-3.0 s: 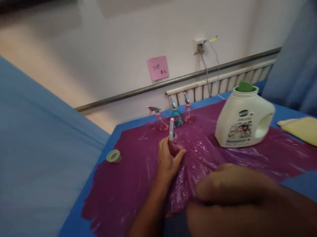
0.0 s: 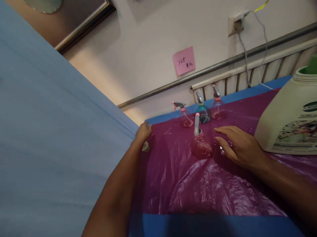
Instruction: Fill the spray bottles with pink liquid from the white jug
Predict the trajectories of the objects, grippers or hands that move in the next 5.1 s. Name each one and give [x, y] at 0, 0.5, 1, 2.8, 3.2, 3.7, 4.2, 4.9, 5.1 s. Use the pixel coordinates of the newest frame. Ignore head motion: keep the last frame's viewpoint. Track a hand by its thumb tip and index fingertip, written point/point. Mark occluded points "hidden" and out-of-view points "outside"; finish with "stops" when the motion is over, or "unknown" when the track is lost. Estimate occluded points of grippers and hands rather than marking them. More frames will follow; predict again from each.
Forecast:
left hand: [153, 125]/[150, 123] [153, 126]/[150, 125] [152, 120]/[150, 124] [169, 215]/[171, 191] unknown
right hand: [218, 139]/[214, 132] [214, 145]/[209, 139] [216, 154]/[206, 145] unknown

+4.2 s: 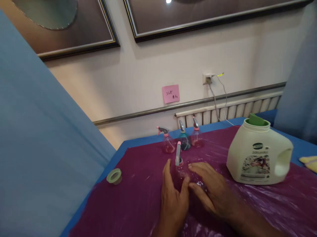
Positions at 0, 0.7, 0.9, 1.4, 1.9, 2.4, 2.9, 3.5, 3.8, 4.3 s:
pink translucent spray bottle: [181, 174] [186, 179] [187, 179] [188, 179] [187, 175] stops
grey and pink trigger spray head: [178, 153] [183, 157] [185, 157] [186, 157] [185, 154] stops
left hand: [182, 177]/[168, 161] [188, 180]/[181, 165] [188, 180]/[182, 165] [187, 179]/[181, 165] [184, 178]/[176, 164] [185, 175]/[176, 162] [184, 174]/[177, 164] [186, 175]/[178, 164] [184, 176]/[177, 165] [183, 176]/[177, 165]
right hand: [193, 183]/[188, 170] [191, 180]/[187, 166] [192, 178]/[188, 165] [193, 176]/[189, 164] [195, 174]/[192, 160] [195, 172]/[192, 158] [199, 170]/[193, 160] stops

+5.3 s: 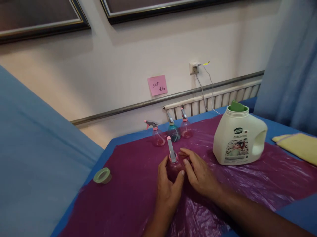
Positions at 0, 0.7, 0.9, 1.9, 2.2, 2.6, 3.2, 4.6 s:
left hand: [179, 170]/[168, 156] [181, 169]/[168, 156] [181, 168]/[165, 155] [162, 168]/[161, 158] [163, 168]/[161, 160] [166, 167]/[162, 159] [170, 173]/[166, 161] [180, 172]/[168, 156]
right hand: [186, 161]/[180, 150] [184, 162]/[178, 153] [183, 163]/[177, 154] [184, 160]/[179, 152] [183, 161]/[179, 151] [183, 162]/[179, 152] [180, 169]/[177, 155] [184, 168]/[179, 153]

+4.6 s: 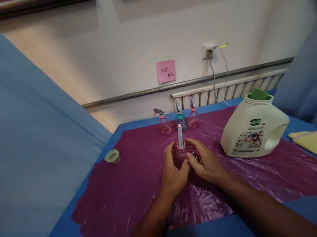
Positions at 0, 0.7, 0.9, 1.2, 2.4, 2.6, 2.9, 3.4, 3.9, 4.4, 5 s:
left hand: [185, 158]/[173, 143] [185, 155]/[180, 145] [185, 156]/[180, 146] [185, 156]/[179, 145] [183, 155]/[172, 142] [182, 155]/[171, 142] [183, 156]/[171, 142] [184, 156]/[172, 142] [185, 156]/[173, 142] stops
right hand: [189, 155]/[185, 140] [190, 153]/[186, 142] [191, 154]/[185, 143] [191, 153]/[186, 143] [190, 150]/[192, 152] [189, 149]/[190, 152] [187, 148]/[188, 152] [189, 149]/[187, 145] [187, 152]/[185, 145] stops

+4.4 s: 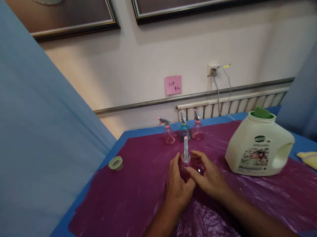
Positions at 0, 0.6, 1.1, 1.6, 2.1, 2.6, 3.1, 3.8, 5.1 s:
left hand: [191, 172]/[179, 154] [192, 175]/[179, 154] [194, 174]/[179, 155] [194, 175]/[182, 154] [191, 174]/[181, 155] [187, 170]/[177, 155] [189, 168]/[179, 154] [184, 168]/[177, 154] [175, 157]/[175, 182]
right hand: [189, 168]/[190, 153] [189, 168]/[190, 154] [190, 169]/[191, 155] [190, 168]/[191, 154] [191, 169]/[190, 156] [191, 166]/[191, 155] [191, 166]/[189, 157] [195, 162]/[192, 156] [204, 150]/[212, 174]

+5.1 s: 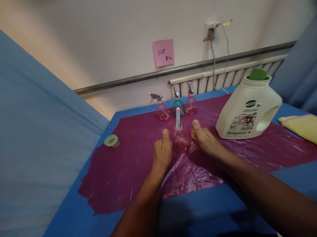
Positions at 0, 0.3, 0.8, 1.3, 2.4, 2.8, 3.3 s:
grey and pink trigger spray head: [178, 119] [178, 119] [178, 119] [174, 123] [176, 125] [176, 125] [172, 98]
left hand: [166, 130]/[167, 151] [162, 130]/[165, 149] [184, 140]/[173, 129] [184, 139]/[177, 132] [185, 141]/[178, 127] [185, 141]/[178, 128] [187, 143]/[178, 131]
right hand: [194, 120]/[200, 141] [194, 120]/[201, 140] [184, 128]/[191, 128] [175, 132]/[178, 129] [176, 132]/[179, 112] [175, 132]/[181, 112] [167, 112]/[168, 77]

